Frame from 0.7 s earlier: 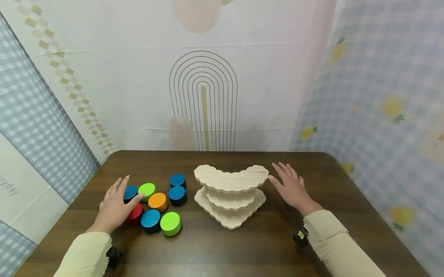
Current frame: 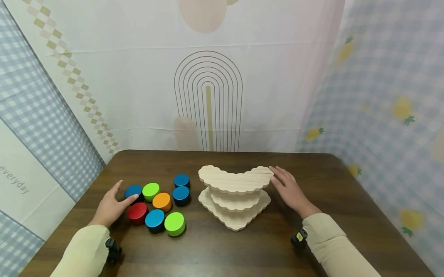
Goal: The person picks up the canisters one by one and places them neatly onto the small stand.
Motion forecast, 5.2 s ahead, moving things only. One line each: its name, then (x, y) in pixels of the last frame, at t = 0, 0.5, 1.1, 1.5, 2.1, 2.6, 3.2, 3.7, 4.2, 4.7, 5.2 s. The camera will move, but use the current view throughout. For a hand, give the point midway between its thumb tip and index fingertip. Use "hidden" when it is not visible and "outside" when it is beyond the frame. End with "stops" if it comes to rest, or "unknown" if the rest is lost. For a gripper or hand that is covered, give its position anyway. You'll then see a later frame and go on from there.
blue canister: (134, 193) (134, 193) (134, 193) (133, 193) (124, 187) (128, 178) (146, 169) (176, 166) (208, 165) (233, 164) (250, 165)
left hand: (132, 187) (132, 190) (136, 192) (138, 193) (128, 187) (132, 178) (149, 169) (180, 166) (213, 165) (237, 164) (255, 164)

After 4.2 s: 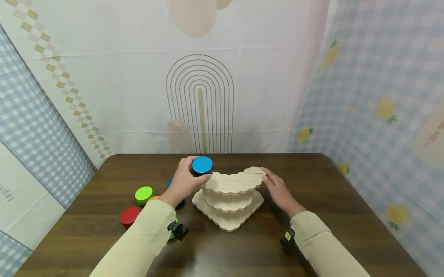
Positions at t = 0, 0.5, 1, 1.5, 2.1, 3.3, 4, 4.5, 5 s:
blue canister: (202, 167) (226, 165) (243, 165) (251, 167) (256, 169) stops
left hand: (207, 166) (230, 165) (247, 165) (254, 167) (257, 168) (244, 168) (218, 177) (188, 176) (158, 181)

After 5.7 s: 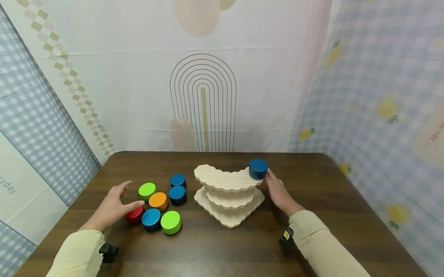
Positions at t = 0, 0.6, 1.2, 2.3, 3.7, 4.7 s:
red canister: (135, 214) (135, 214) (135, 214) (133, 212) (150, 183) (189, 169)
left hand: (140, 192) (133, 202) (138, 210) (140, 213) (155, 183) (194, 169)

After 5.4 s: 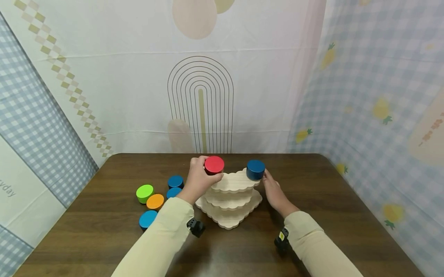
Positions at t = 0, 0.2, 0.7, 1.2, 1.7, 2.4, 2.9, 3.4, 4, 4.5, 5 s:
red canister: (214, 166) (221, 168) (234, 171) (239, 173) stops
left hand: (218, 167) (225, 169) (237, 172) (242, 175) (244, 178) (243, 174) (233, 174) (215, 180) (185, 191) (162, 198) (156, 209)

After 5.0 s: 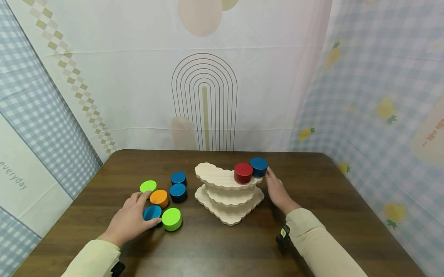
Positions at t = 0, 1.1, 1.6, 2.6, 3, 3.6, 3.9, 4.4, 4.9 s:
blue canister: (153, 215) (153, 216) (151, 215) (154, 196) (168, 189) (188, 178) (196, 174) (211, 170) (222, 171)
left hand: (159, 205) (159, 215) (157, 216) (158, 197) (172, 189) (192, 179) (200, 176) (214, 172) (224, 172)

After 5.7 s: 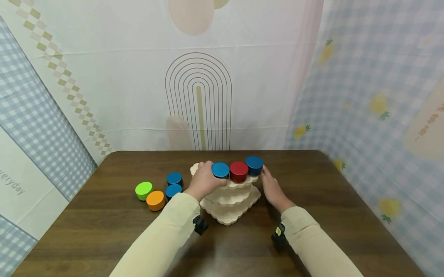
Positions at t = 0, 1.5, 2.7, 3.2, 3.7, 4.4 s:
left hand: (223, 173) (204, 174) (158, 181) (145, 181) (139, 185) (140, 189)

